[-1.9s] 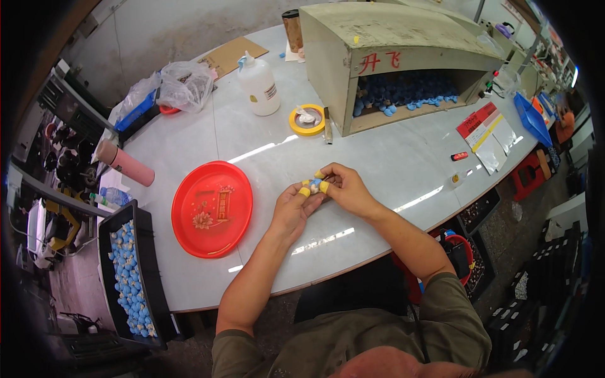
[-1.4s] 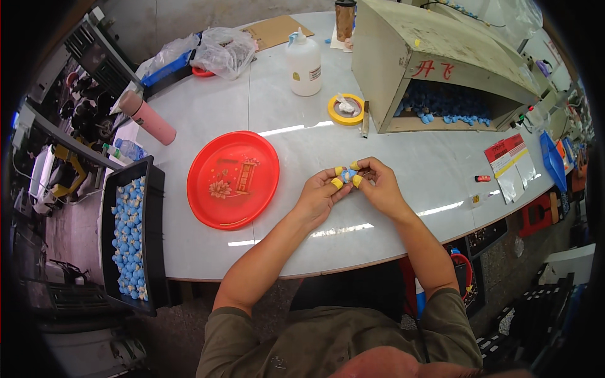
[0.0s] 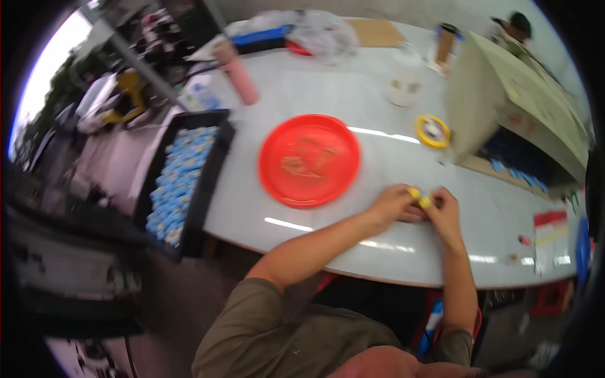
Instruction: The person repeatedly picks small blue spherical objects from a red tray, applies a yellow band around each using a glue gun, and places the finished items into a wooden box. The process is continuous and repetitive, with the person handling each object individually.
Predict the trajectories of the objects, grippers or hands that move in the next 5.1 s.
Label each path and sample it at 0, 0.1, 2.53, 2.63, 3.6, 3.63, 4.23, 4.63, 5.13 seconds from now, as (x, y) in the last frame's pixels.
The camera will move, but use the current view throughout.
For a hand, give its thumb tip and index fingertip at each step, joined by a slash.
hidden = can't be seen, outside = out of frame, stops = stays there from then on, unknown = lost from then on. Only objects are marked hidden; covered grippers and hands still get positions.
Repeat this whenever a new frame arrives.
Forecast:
small blue toy figure: hidden hidden (423, 196) (424, 198) (412, 177) (410, 174) (340, 134) stops
left hand: (411, 187)/(413, 191) (420, 191)/(420, 196) (415, 196)/(416, 192) (413, 198)/(417, 194) (395, 174)/(404, 176) (393, 171)/(402, 174) (342, 142)/(354, 136) (381, 165)/(391, 164) (419, 196)/(423, 205)
right hand: (416, 193)/(420, 195) (423, 197)/(428, 203) (423, 198)/(423, 195) (424, 202)/(423, 197) (430, 192)/(426, 185) (431, 192)/(428, 186) (440, 186)/(438, 181) (474, 157)/(479, 154) (436, 209)/(442, 198)

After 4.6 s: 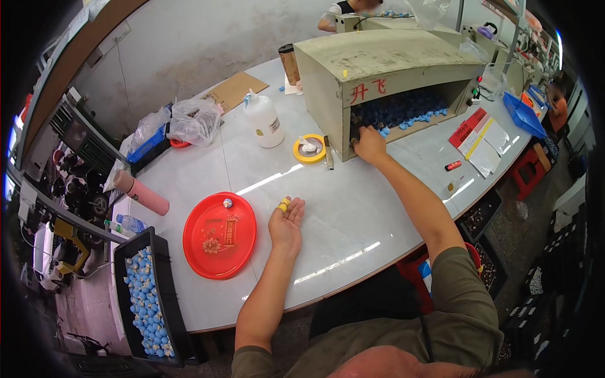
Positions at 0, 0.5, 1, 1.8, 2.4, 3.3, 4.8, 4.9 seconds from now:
small blue toy figure: hidden (339, 210) (328, 215) (333, 224) (341, 229) stops
small translucent glue bottle: (450, 188) (450, 188) (450, 188) (373, 207) (362, 228) (357, 236) stops
left hand: (281, 205)/(289, 198) (323, 208)/(333, 212) (322, 215)/(326, 211) (331, 226)/(333, 219) (339, 231)/(341, 225) stops
right hand: (358, 140)/(361, 134) (346, 207)/(343, 196) (348, 223)/(346, 210) (373, 210)/(375, 197) (356, 231)/(357, 220) (351, 237)/(353, 228) stops

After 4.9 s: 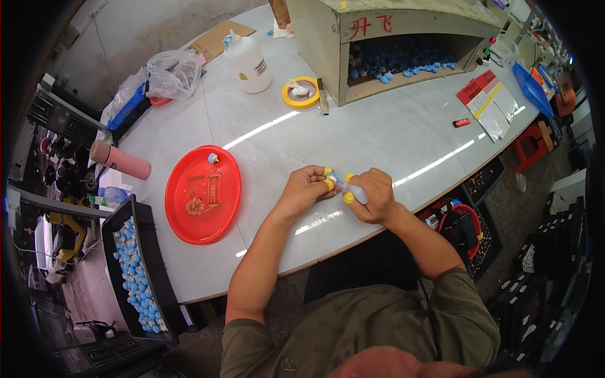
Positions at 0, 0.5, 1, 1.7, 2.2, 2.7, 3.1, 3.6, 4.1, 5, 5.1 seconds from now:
small blue toy figure: (333, 180) (327, 174) (327, 174) (324, 174) (320, 163) (317, 156) (319, 156) (320, 157) (321, 159) (312, 159) hidden
small translucent glue bottle: (356, 192) (413, 157) (480, 145) (476, 141) stops
small blue toy part: hidden hidden hidden (384, 78) (378, 94) (322, 153) (324, 151) (325, 153) (324, 157) hidden hidden
left hand: (331, 180)/(333, 173) (326, 178)/(327, 169) (327, 178)/(327, 169) (325, 178)/(325, 168) (322, 165)/(319, 158) (316, 158)/(315, 153) (309, 158)/(316, 153) (314, 160)/(317, 152) (317, 160)/(317, 154) (305, 157)/(313, 159) (304, 157)/(311, 160)
right hand: (350, 193)/(354, 182) (405, 160)/(411, 148) (473, 141)/(483, 141) (390, 87)/(382, 76) (375, 101)/(370, 91) (324, 158)/(318, 147) (330, 155)/(323, 145) (328, 157)/(323, 148) (330, 158)/(325, 150) (317, 164)/(321, 159) (312, 160)/(319, 160)

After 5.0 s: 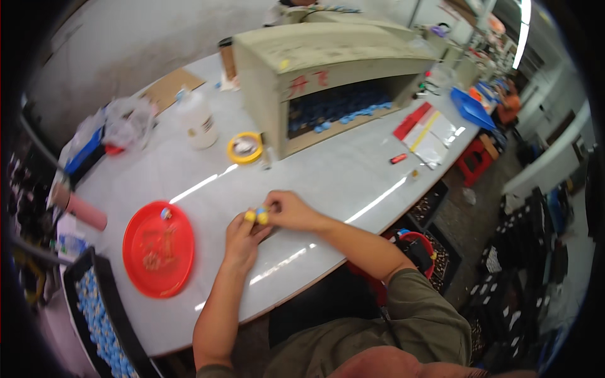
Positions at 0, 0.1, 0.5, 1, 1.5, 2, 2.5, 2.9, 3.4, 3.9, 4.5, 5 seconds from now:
right hand: (264, 216)/(268, 211) (259, 213)/(266, 212) (261, 207)/(266, 211) (265, 207)/(269, 209) (267, 201)/(271, 205) (266, 202)/(269, 206) (266, 201)/(271, 206) (265, 201)/(270, 206) (264, 205)/(265, 207) (260, 210)/(263, 210) stops

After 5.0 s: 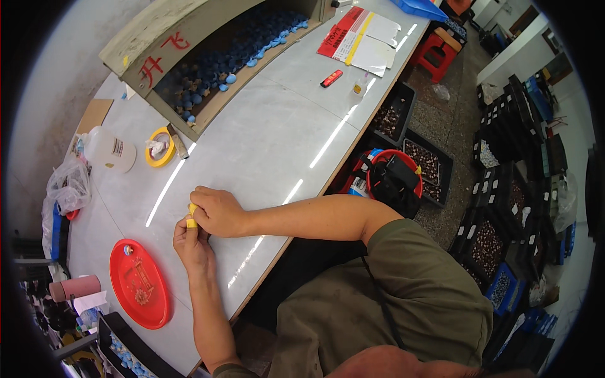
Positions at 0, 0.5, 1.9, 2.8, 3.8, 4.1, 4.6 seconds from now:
small blue toy figure: hidden hidden (201, 206) (133, 298) stops
small translucent glue bottle: (358, 88) (358, 88) (358, 88) (358, 88) (358, 88) (366, 88) (242, 202)
left hand: (188, 216)/(194, 216) (187, 215)/(192, 214) (197, 210)/(198, 206) (144, 273)/(127, 271) (206, 225)/(208, 214) (213, 226)/(215, 215) (217, 225)/(216, 213)
right hand: (196, 209)/(201, 207) (194, 207)/(198, 206) (204, 203)/(203, 201) (206, 113)/(201, 103) (272, 162)/(271, 142) (357, 89)/(370, 80) (240, 211)/(232, 193)

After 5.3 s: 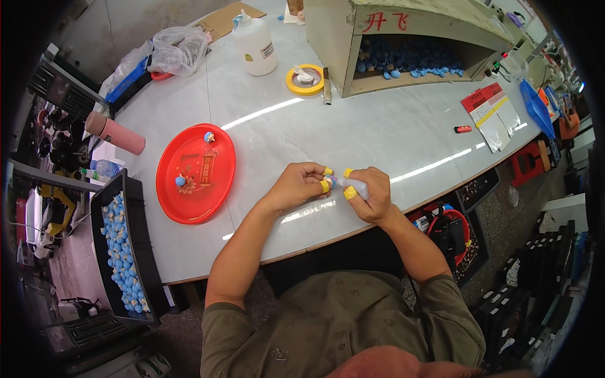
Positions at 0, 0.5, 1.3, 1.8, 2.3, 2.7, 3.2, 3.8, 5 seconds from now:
small blue toy figure: (328, 181) (326, 177) (325, 174) (326, 175) (320, 168) (321, 169) (321, 168) (321, 167) (306, 149)
small translucent glue bottle: (355, 187) (354, 190) (351, 193) (351, 192) (386, 164) (469, 152) stops
small blue toy part: hidden hidden hidden hidden hidden hidden hidden (389, 70) (313, 146)
left hand: (329, 184)/(332, 176) (327, 177)/(330, 173) (325, 175)/(326, 169) (325, 176)/(327, 170) (318, 169)/(322, 161) (321, 173)/(321, 164) (323, 172)/(323, 163) (322, 171)/(321, 161) (299, 152)/(304, 144)
right hand: (347, 188)/(351, 177) (345, 190)/(350, 180) (343, 191)/(348, 181) (343, 190)/(348, 180) (377, 168)/(385, 153) (461, 149)/(468, 146) (444, 129)/(448, 121) (390, 77)/(389, 69) (314, 152)/(312, 141)

